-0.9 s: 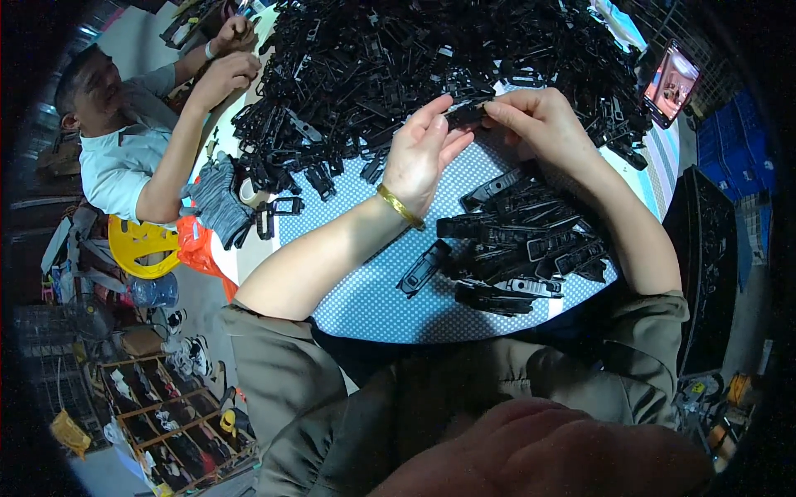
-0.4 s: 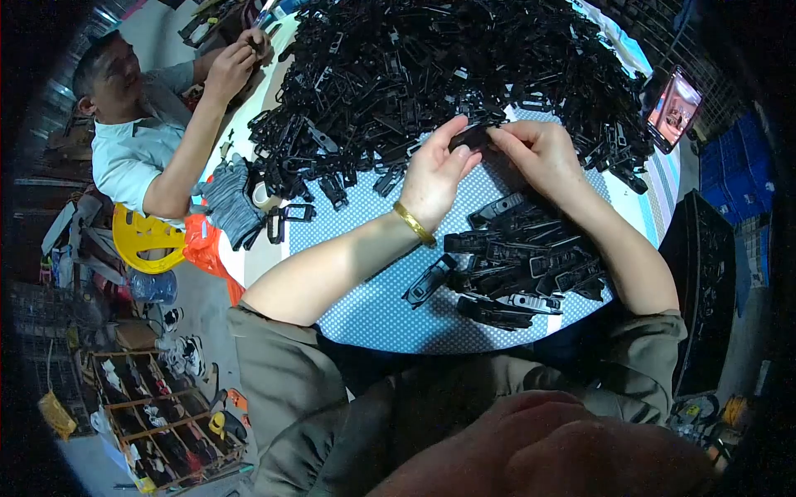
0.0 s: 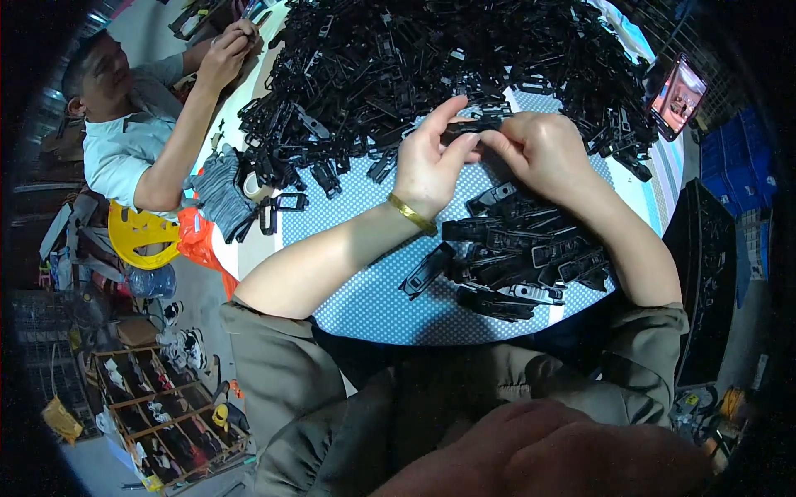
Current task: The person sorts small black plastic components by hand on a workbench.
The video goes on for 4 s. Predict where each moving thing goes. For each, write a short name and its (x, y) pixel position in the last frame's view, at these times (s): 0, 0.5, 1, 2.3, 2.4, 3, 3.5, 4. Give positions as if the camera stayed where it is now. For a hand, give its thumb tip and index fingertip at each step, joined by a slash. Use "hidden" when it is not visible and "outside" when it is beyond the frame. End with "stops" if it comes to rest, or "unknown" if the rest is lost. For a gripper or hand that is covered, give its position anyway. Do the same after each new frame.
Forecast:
black plastic buckle piece: hidden (522, 78) (484, 122) (490, 128) (496, 141) hidden hidden hidden
left hand: (473, 141)/(464, 103) (471, 130)/(473, 108) (459, 122)/(476, 111) (486, 124)/(493, 95) (485, 136)/(513, 108) (495, 189)/(507, 163) (471, 187)/(484, 166) (419, 148)/(464, 137)
right hand: (489, 137)/(508, 138) (539, 90)/(528, 69) (497, 131)/(486, 101) (505, 134)/(500, 133) (507, 140)/(501, 139) (596, 341)/(592, 339) (526, 249)/(529, 235) (534, 261)/(537, 246)

